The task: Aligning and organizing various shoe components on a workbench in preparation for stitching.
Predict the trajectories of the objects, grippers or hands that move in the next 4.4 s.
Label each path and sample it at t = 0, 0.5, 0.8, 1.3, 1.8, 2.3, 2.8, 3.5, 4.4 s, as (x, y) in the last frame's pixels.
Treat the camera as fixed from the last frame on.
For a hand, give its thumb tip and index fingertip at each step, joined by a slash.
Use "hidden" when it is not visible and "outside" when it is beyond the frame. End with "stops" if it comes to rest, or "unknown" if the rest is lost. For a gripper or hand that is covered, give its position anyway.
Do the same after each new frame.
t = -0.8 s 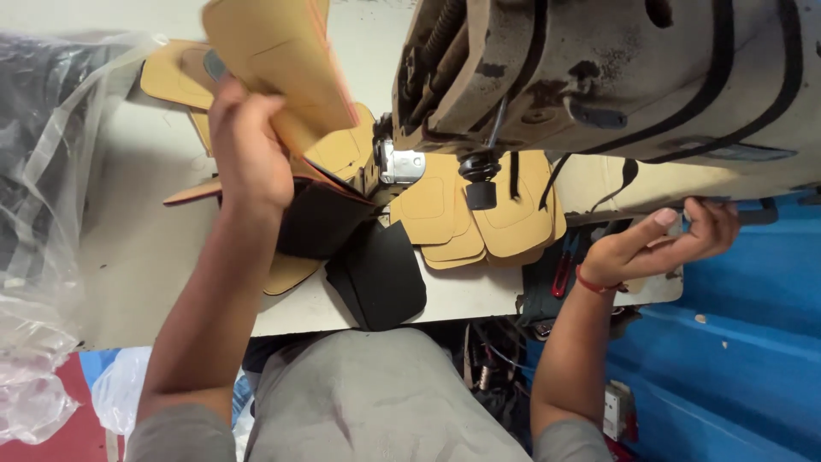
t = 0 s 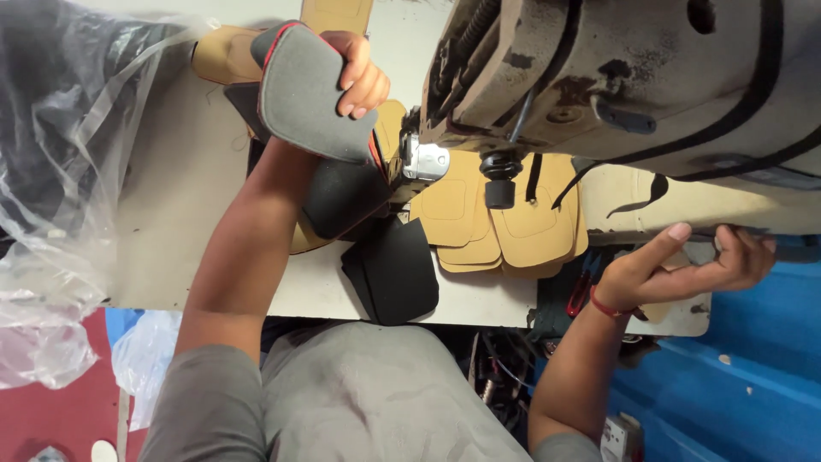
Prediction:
stitched tan and grey shoe piece with red edge: (314, 92) (358, 69) (364, 138) stops
black shoe panel: (394, 269) (394, 269) (394, 269) (406, 276) (408, 303) (392, 218) hidden hidden hidden
tan shoe panel with marked outline: (536, 221) (536, 221) (536, 221) (534, 228) (481, 260) (396, 268) (387, 266) (377, 243) (370, 225)
left hand: (309, 48)/(337, 87) (327, 44)/(312, 39) (364, 226)/(365, 230) (390, 287)/(387, 266) (396, 303)/(399, 295) (361, 236)/(388, 231) (372, 250)/(381, 242) (367, 218)/(369, 206) (364, 199)/(365, 184)
right hand: (682, 231)/(712, 226) (682, 230)/(720, 228) (664, 238)/(719, 233) (516, 241)/(562, 219) (505, 270)/(495, 252) (425, 292)/(433, 268) (417, 294)/(430, 266) (422, 251)/(415, 247) (684, 249)/(732, 244)

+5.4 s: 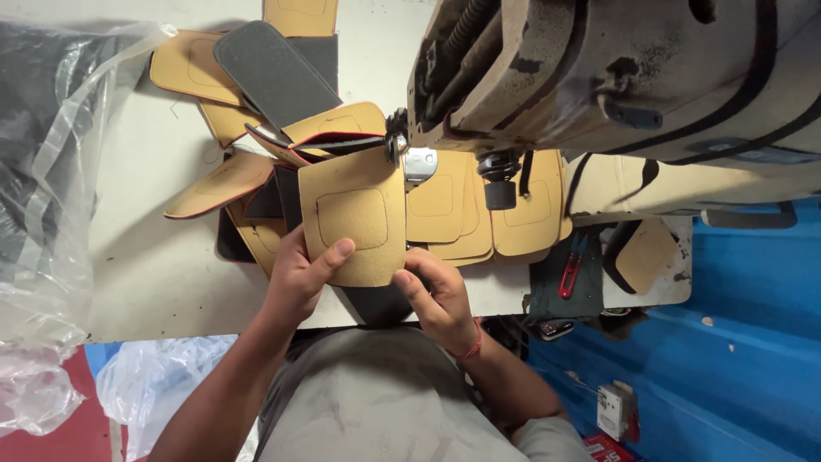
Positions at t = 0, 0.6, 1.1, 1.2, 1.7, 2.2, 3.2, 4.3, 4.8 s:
tan shoe panel with marked outline: (353, 218) (352, 175) (348, 139) (350, 137) (340, 130) (328, 144) (324, 158) (320, 170) (348, 201)
left hand: (346, 246)/(352, 220) (350, 214)/(362, 194) (347, 170)/(354, 148) (345, 164)/(353, 142) (335, 158)/(341, 148) (323, 178)/(332, 168) (360, 184)/(366, 190) (316, 210)/(333, 208) (341, 240)/(387, 248)
right hand: (401, 274)/(391, 270) (400, 237)/(384, 239) (393, 242)/(378, 248) (389, 253)/(377, 259) (383, 270)/(376, 268) (381, 273)/(375, 269) (379, 273)/(374, 269) (379, 277)/(375, 272) (399, 264)/(386, 269)

